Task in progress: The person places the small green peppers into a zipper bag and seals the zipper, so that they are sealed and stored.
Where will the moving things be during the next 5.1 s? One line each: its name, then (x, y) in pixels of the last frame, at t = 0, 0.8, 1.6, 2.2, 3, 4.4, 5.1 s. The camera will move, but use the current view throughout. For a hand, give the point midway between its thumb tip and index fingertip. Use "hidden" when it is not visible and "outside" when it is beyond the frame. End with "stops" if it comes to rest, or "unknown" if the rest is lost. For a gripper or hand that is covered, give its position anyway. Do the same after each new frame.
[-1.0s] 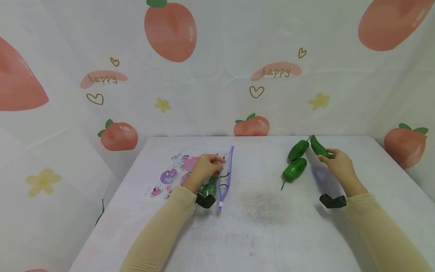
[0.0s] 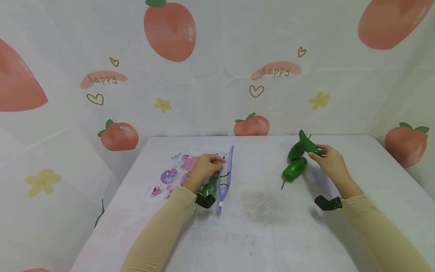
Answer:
green pepper: (309, 144) (301, 145) (293, 147) (288, 150) (280, 153) (272, 158) (263, 166)
right hand: (313, 149) (306, 149) (297, 152) (291, 155) (285, 157) (277, 163) (268, 172)

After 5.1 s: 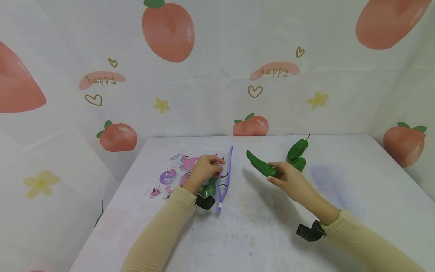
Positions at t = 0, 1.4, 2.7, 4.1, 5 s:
green pepper: (262, 166) (245, 186) (238, 187) (230, 183) (226, 181)
right hand: (267, 172) (250, 193) (244, 192) (236, 184) (231, 184)

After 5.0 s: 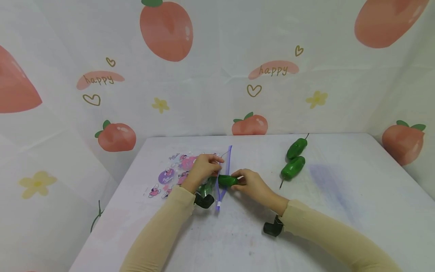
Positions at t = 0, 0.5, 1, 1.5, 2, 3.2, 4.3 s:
green pepper: (226, 181) (223, 180) (221, 180) (220, 181) (218, 181) stops

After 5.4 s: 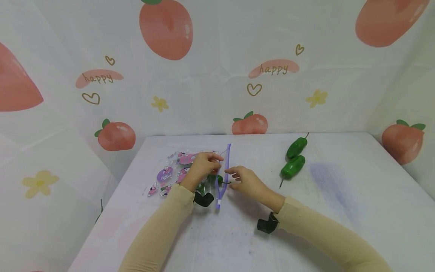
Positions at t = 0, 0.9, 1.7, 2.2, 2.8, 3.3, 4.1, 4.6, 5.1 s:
right hand: (226, 180) (245, 170) (261, 159) (271, 156) (282, 155) (288, 160) (292, 170) (293, 170) (290, 167)

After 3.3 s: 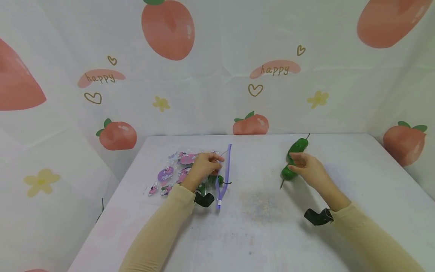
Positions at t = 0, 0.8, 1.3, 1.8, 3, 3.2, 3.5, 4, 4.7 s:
green pepper: (290, 172) (292, 168) (292, 167) (289, 163) (287, 160) (287, 159) (287, 159) (288, 161) (289, 164)
right hand: (288, 160) (293, 170) (294, 171) (291, 167) (296, 153) (295, 152) (294, 152) (294, 157) (293, 163)

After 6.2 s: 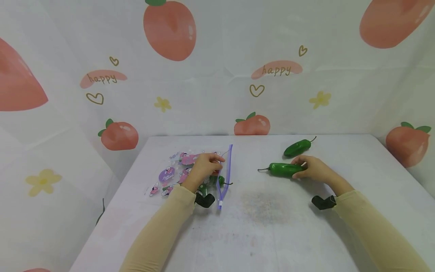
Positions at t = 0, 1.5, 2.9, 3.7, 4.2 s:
green pepper: (286, 170) (280, 171) (265, 176) (257, 179) (252, 179)
right hand: (291, 172) (285, 174) (271, 178) (262, 180) (257, 181)

